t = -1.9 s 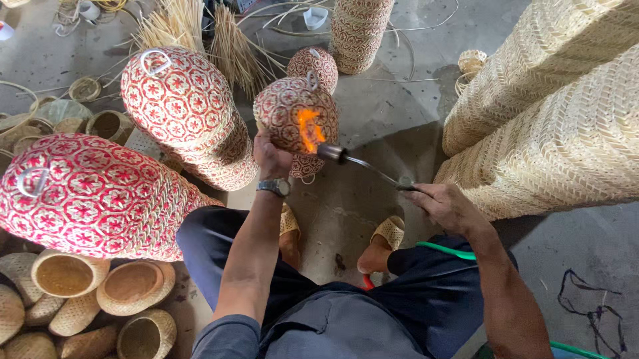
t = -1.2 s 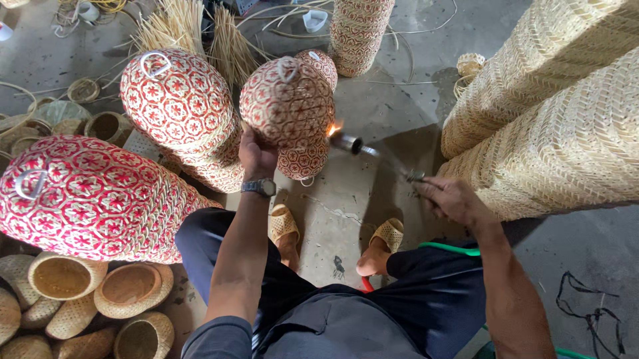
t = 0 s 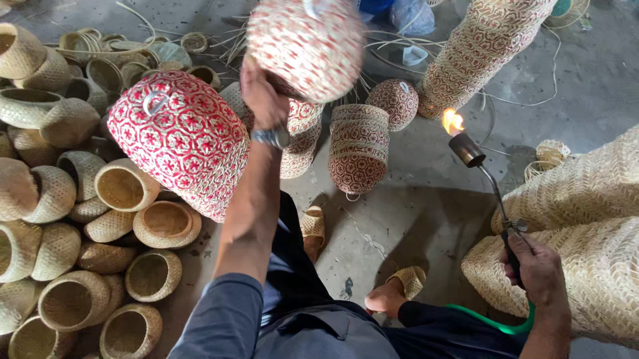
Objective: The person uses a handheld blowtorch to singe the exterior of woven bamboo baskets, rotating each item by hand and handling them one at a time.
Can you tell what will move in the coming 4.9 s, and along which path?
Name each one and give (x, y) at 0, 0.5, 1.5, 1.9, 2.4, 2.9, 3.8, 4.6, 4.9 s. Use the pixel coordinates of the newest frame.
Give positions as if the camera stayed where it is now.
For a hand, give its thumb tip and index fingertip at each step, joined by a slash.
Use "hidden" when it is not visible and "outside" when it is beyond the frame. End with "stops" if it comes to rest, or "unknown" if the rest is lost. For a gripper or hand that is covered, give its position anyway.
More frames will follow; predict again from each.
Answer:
handheld gas blowtorch: (494, 186) (489, 187) (421, 138) (452, 145) (457, 149) (461, 152) (469, 160) (468, 200) (473, 201)
red-patterned woven dome basket: (306, 46) (289, 58) (280, 53) stops
red-patterned woven dome basket: hidden hidden hidden hidden hidden (362, 148) (363, 183) (381, 107) (382, 107)
stack of nested red-patterned baskets: (357, 165) (357, 165) (357, 165) (359, 153) (361, 158) (379, 162) (401, 199) stops
left hand: (250, 63)/(256, 51) (253, 60)/(233, 65) (311, 126)/(319, 119) (353, 164)/(338, 156) (359, 155)/(347, 143) (361, 157)/(370, 152) (389, 189)/(381, 187) (370, 162)/(373, 159) (363, 163)/(363, 162)
right hand: (513, 233)/(504, 252) (508, 236)/(499, 252) (433, 168)/(429, 174) (459, 186)/(453, 194) (464, 186)/(458, 194) (470, 188)/(465, 192) (476, 196)/(476, 198) (491, 250)/(491, 245) (496, 248)/(497, 243)

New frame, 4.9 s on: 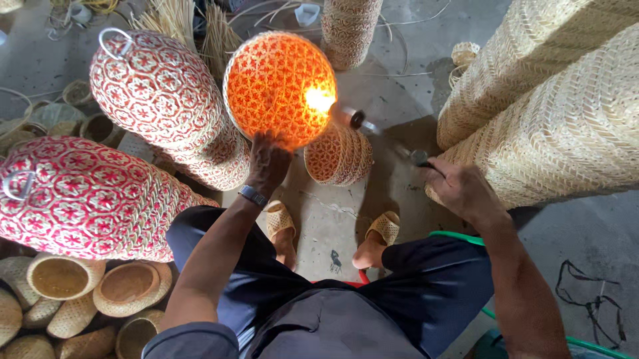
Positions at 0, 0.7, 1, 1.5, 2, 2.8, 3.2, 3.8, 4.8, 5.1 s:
handheld gas blowtorch: (389, 140) (395, 111) (366, 105) (363, 111) (404, 120) (405, 87) (386, 104) (345, 148) (350, 143) (371, 130)
red-patterned woven dome basket: (280, 90) (303, 107) (321, 114) (325, 115) (318, 122) (340, 134) (357, 178) (333, 136) (288, 100) (286, 96)
left hand: (288, 149)/(289, 147) (299, 165)/(298, 164) (314, 170)/(313, 168) (314, 169)/(313, 169) (301, 171)/(300, 171) (366, 198)/(364, 174) (322, 149)/(321, 129) (296, 163)/(297, 155) (275, 150)/(256, 133) (275, 145)/(256, 133)
right hand: (424, 171)/(426, 166) (429, 149)/(435, 151) (400, 141)/(401, 137) (399, 153)/(401, 150) (430, 152)/(426, 149) (390, 147)/(396, 153) (403, 152)/(410, 151) (373, 187)/(378, 181) (373, 179)/(382, 178) (391, 173)/(394, 170)

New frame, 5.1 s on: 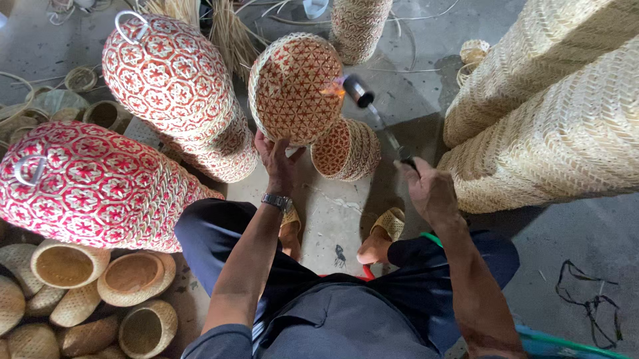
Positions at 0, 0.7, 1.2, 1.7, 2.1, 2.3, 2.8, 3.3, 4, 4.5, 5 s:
handheld gas blowtorch: (382, 125) (378, 144) (399, 159) (373, 129) (387, 140) (422, 101) (397, 101) (416, 126) (413, 131) (411, 134) (398, 130)
red-patterned woven dome basket: (297, 89) (320, 104) (312, 108) (324, 134) (329, 128) (342, 137) (351, 163) (311, 115) (291, 103) (287, 94) (293, 96)
left hand: (285, 138)/(265, 126) (278, 116)/(280, 118) (270, 104)/(272, 110) (288, 113)/(286, 122) (286, 119)/(287, 124) (294, 133)/(297, 148) (359, 210)/(350, 177) (285, 129)/(289, 126) (238, 114)/(247, 102) (236, 113)/(248, 97) (265, 116)/(273, 112)
right hand: (401, 169)/(403, 165) (402, 180)/(405, 176) (425, 194)/(428, 203) (400, 167)/(400, 169) (415, 176)/(413, 177) (415, 157)/(426, 171) (395, 156)/(403, 165) (439, 170)/(444, 187) (451, 171)/(457, 189) (445, 173)/(453, 193) (429, 175)/(433, 188)

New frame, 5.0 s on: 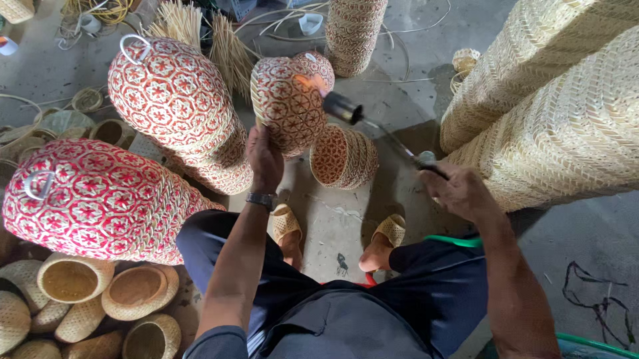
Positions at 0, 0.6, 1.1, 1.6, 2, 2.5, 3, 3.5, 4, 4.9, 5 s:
handheld gas blowtorch: (389, 135) (392, 143) (415, 139) (415, 141) (406, 124) (398, 125) (406, 142) (414, 113) (430, 126) (424, 119) (425, 118)
red-patterned woven dome basket: (288, 106) (284, 100) (284, 90) (289, 101) (299, 117) (311, 109) (296, 109) (306, 109) (317, 119) (163, 82) (163, 81)
left hand: (261, 126)/(268, 122) (251, 128)/(257, 113) (231, 116)/(245, 102) (234, 104)/(245, 102) (263, 113)/(272, 117) (285, 124)/(295, 120) (260, 121)/(266, 110) (267, 120)/(278, 117) (278, 119)/(284, 121) (112, 107)/(102, 117) (115, 97)/(87, 113)
right hand: (422, 177)/(427, 190) (424, 182)/(429, 193) (450, 173)/(457, 192) (449, 172)/(459, 192) (450, 160)/(459, 181) (431, 163)/(431, 172) (437, 177)/(436, 181) (447, 148)/(454, 166) (463, 155)/(475, 175) (456, 161)/(461, 174) (457, 161)/(463, 175)

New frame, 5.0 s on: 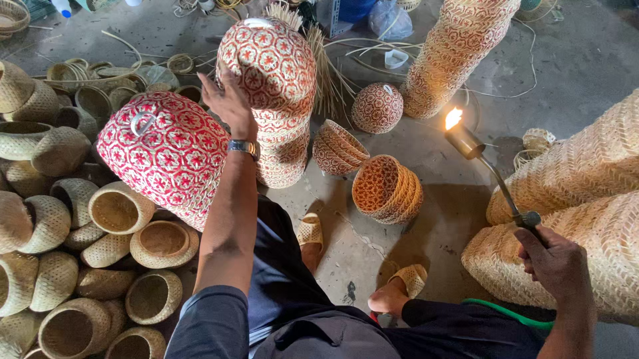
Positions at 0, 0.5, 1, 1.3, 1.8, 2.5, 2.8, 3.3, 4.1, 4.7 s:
handheld gas blowtorch: (498, 179) (518, 174) (518, 154) (512, 145) (476, 147) (471, 160) (490, 169) (464, 179) (465, 184) (447, 201)
red-patterned woven dome basket: (376, 183) (376, 183) (376, 183) (376, 183) (367, 187) (375, 172) (378, 124) (348, 128) (344, 114) (348, 107)
left hand: (225, 65)/(196, 70) (262, 29)/(246, 11) (267, 48)/(251, 20) (380, 184)/(375, 177) (386, 204)/(380, 201) (383, 211)/(380, 207) (364, 147)/(365, 132) (307, 113)/(310, 118) (288, 111)/(308, 105) (298, 116)/(320, 105)
right hand: (519, 232)/(520, 248) (533, 230)/(533, 250) (521, 203)/(517, 219) (501, 186)/(497, 198) (474, 183)/(477, 188) (474, 199)/(477, 203) (496, 218)/(492, 228) (501, 223)/(496, 234) (496, 235)/(498, 254) (475, 241)/(473, 256)

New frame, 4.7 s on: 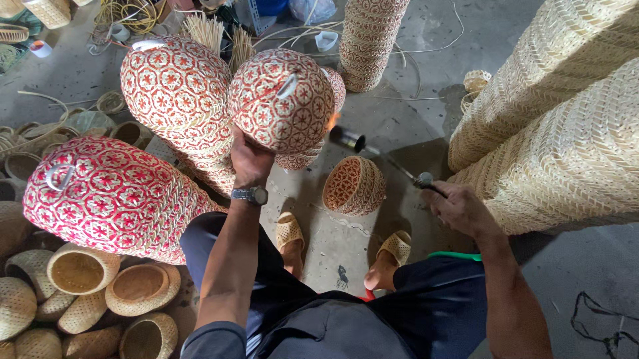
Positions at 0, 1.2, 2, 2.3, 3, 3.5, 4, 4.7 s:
handheld gas blowtorch: (392, 163) (391, 133) (380, 165) (402, 159) (416, 126) (426, 103) (403, 117) (358, 145)
red-patterned woven dome basket: (281, 101) (305, 119) (300, 118) (301, 112) (312, 123) (358, 141) (368, 190) (340, 137)
left hand: (233, 123)/(253, 106) (283, 137)/(287, 137) (276, 128)/(282, 115) (265, 130)/(270, 117) (321, 141)/(321, 145) (375, 199)/(382, 185) (322, 174)/(326, 175) (312, 170)/(316, 161)
right hand: (425, 192)/(429, 206) (431, 169)/(436, 185) (419, 195)/(424, 202) (435, 189)/(442, 207) (446, 163)/(445, 172) (409, 154)/(417, 163) (411, 167)/(422, 167) (382, 186)/(389, 174)

